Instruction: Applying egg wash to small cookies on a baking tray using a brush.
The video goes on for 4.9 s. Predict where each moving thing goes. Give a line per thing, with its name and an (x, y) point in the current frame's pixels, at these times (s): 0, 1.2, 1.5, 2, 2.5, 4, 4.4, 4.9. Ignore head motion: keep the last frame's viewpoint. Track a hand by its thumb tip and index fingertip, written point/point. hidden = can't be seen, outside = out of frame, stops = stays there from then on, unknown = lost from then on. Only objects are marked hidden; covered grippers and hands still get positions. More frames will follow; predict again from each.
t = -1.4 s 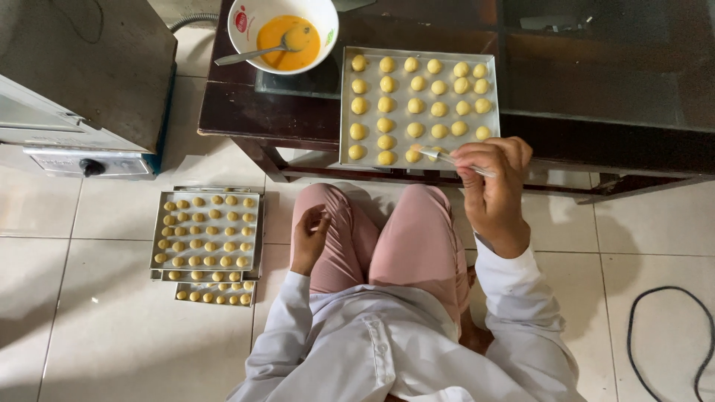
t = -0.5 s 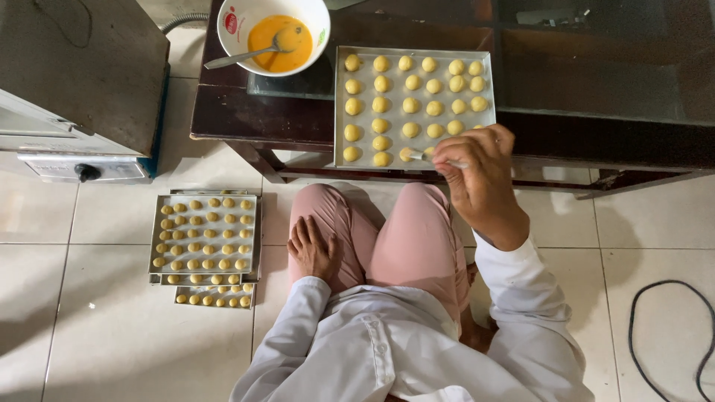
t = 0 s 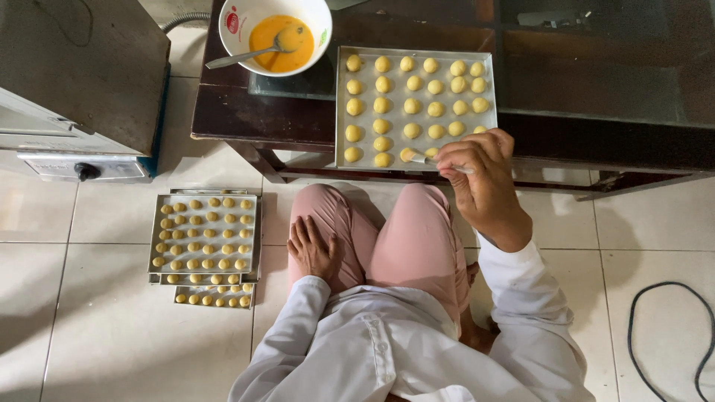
small pastry brush: (439, 163) (456, 153) (449, 153) (453, 146) (404, 38) (459, 99) (456, 136) (449, 133)
right hand: (436, 168)/(437, 165) (464, 154)/(462, 153) (452, 154)/(449, 152) (457, 140)/(457, 142) (420, 32)/(420, 20) (505, 77)/(495, 82) (465, 143)/(462, 141) (456, 136)/(452, 137)

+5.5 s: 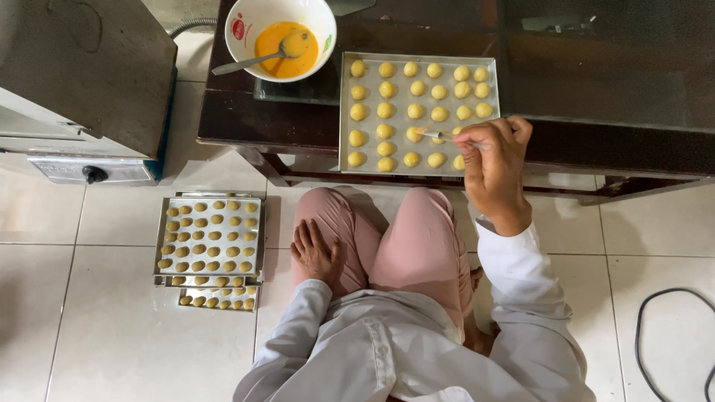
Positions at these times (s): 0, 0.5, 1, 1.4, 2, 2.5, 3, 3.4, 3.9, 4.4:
small pastry brush: (451, 138) (453, 142) (451, 144) (448, 141) (453, 136) (451, 115) (454, 120) (455, 120) (457, 114) (444, 123)
left hand: (340, 239)/(312, 221) (340, 240)/(313, 220) (340, 240)/(313, 220) (340, 240)/(312, 221) (341, 240)/(314, 221) (342, 240)/(314, 221) (319, 222)/(315, 213) (321, 167)/(341, 166) (339, 172)/(349, 168) (342, 175)/(348, 168)
right hand: (458, 139)/(456, 141) (456, 147)/(455, 149) (460, 155)/(458, 155) (447, 145)/(446, 147) (456, 134)/(457, 139) (453, 115)/(454, 119) (454, 119)/(455, 124) (460, 123)/(460, 124) (461, 113)/(462, 114) (445, 124)/(446, 127)

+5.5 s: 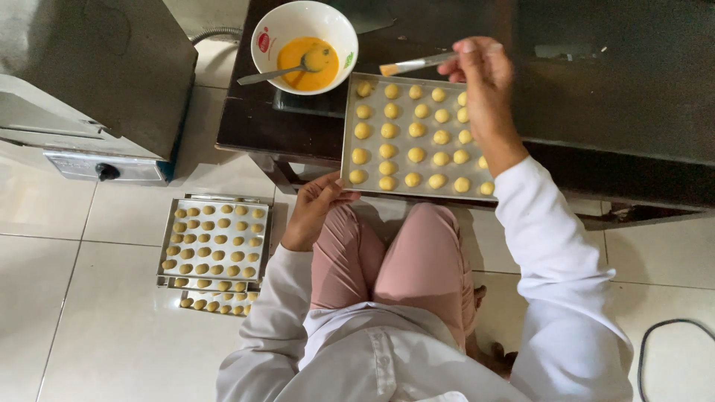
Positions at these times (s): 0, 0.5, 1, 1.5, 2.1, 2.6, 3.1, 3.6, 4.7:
small pastry brush: (438, 59) (393, 74) (345, 54) (370, 51) (460, 84) (445, 105) (446, 105) (443, 100) (441, 76)
metal baking tray of yellow cookies: (423, 137) (411, 135) (412, 131) stops
right hand: (463, 49)/(456, 48) (407, 89)/(405, 84) (366, 37)/(366, 38) (395, 32)/(390, 40) (481, 76)/(475, 77) (451, 110)/(445, 107) (456, 106)/(451, 107) (450, 101)/(448, 103) (449, 76)/(445, 77)

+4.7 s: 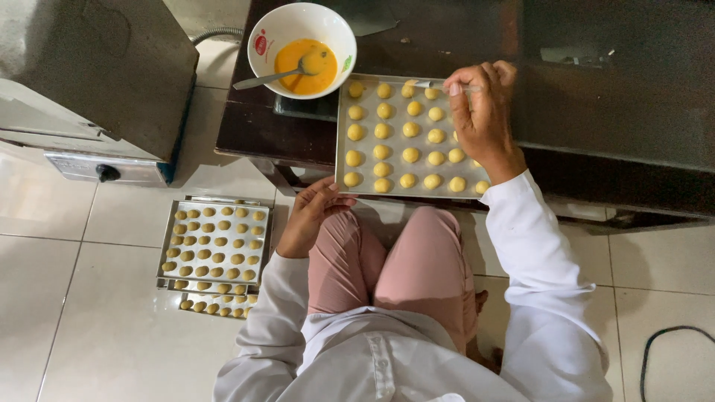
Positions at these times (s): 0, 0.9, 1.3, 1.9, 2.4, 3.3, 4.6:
small pastry brush: (445, 86) (445, 80) (447, 83) (443, 86) (443, 88) (480, 195) (472, 194)
right hand: (453, 85)/(449, 86) (453, 78)/(449, 80) (458, 81)/(455, 80) (450, 79)/(448, 82) (446, 85)/(446, 85) (499, 207)/(487, 202) (484, 197)/(476, 196)

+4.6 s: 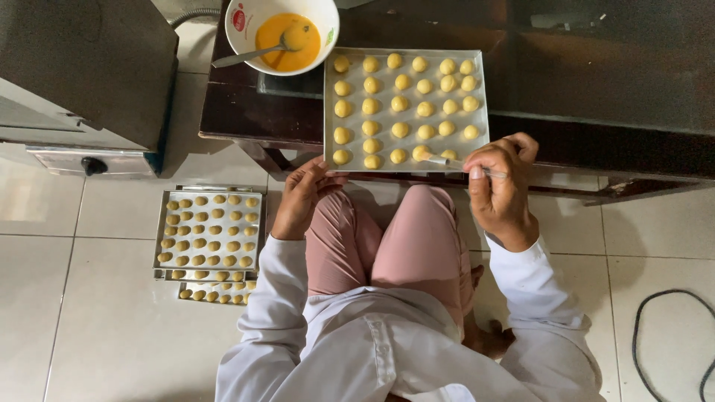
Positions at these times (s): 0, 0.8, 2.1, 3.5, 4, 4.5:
small pastry brush: (463, 165) (468, 162) (357, 31) (464, 142) (468, 138) (462, 134)
left hand: (323, 165)/(332, 157) (322, 166)/(332, 157) (321, 166)/(335, 156) (318, 164)/(329, 156) (291, 169)/(318, 167) (315, 196)/(303, 187)
right hand: (475, 168)/(467, 167) (482, 167)/(474, 165) (382, 8)/(378, 19) (474, 148)/(469, 145) (481, 143)/(474, 141) (471, 138)/(467, 137)

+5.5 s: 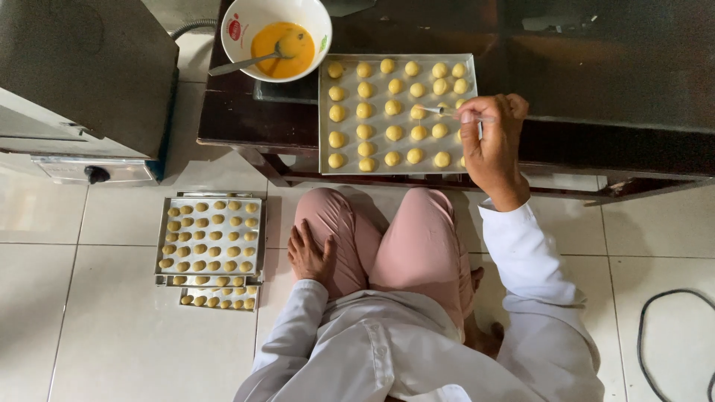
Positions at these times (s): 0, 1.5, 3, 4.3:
small pastry brush: (456, 113) (454, 112) (451, 103) (343, 27)
right hand: (464, 112)/(461, 112) (460, 115)/(458, 114) (458, 97)/(459, 102) (354, 8)/(356, 13)

